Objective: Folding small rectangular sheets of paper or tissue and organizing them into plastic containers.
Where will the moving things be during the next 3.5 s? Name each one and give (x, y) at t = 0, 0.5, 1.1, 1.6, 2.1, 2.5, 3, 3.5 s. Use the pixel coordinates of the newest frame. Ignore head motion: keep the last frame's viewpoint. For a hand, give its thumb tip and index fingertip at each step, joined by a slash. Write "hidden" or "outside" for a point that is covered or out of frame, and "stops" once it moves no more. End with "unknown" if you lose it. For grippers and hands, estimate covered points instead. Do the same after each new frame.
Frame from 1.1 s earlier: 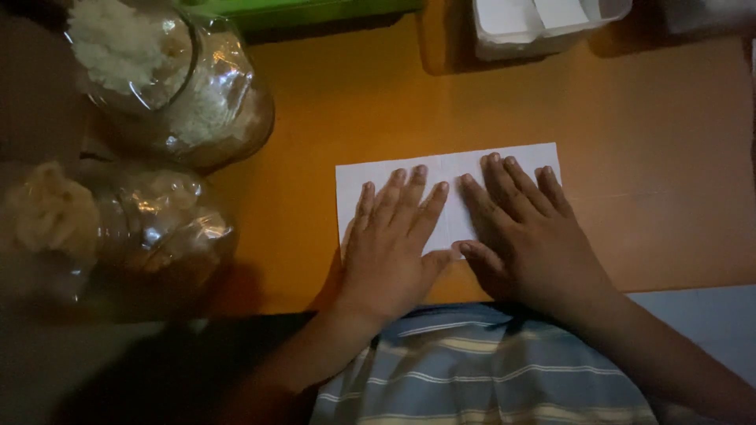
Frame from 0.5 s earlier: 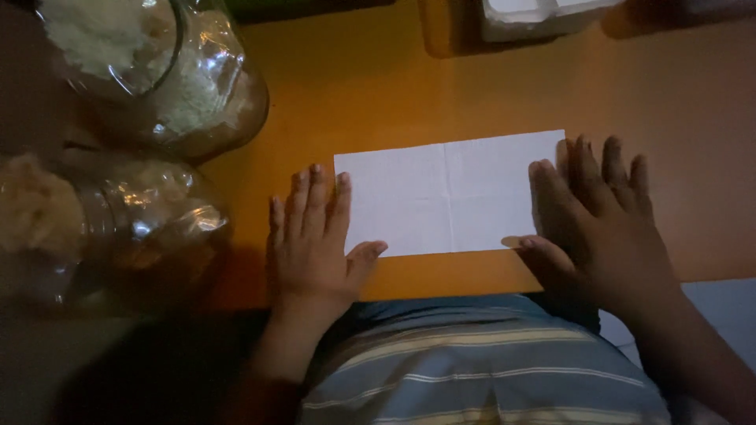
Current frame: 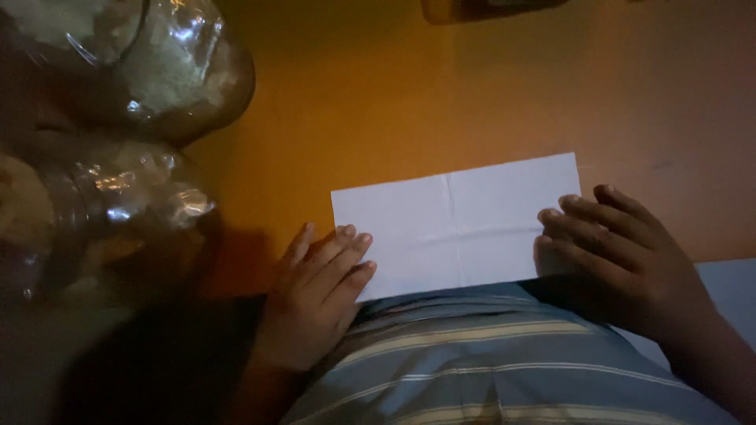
white paper sheet: (455, 230) (457, 217) (455, 214) (457, 211) (458, 212) (452, 215) (448, 217) (453, 198)
left hand: (362, 279)/(372, 269) (359, 254)/(350, 241) (384, 250)/(337, 207) (456, 289)/(442, 210) (392, 281)/(366, 202) (366, 237)/(352, 198) (359, 238)/(350, 224) (337, 207)/(350, 213)
right hand: (553, 280)/(544, 239) (581, 235)/(584, 203) (576, 199)/(610, 161) (465, 292)/(452, 218) (526, 282)/(543, 192) (573, 217)/(559, 158) (552, 245)/(547, 169) (576, 190)/(581, 179)

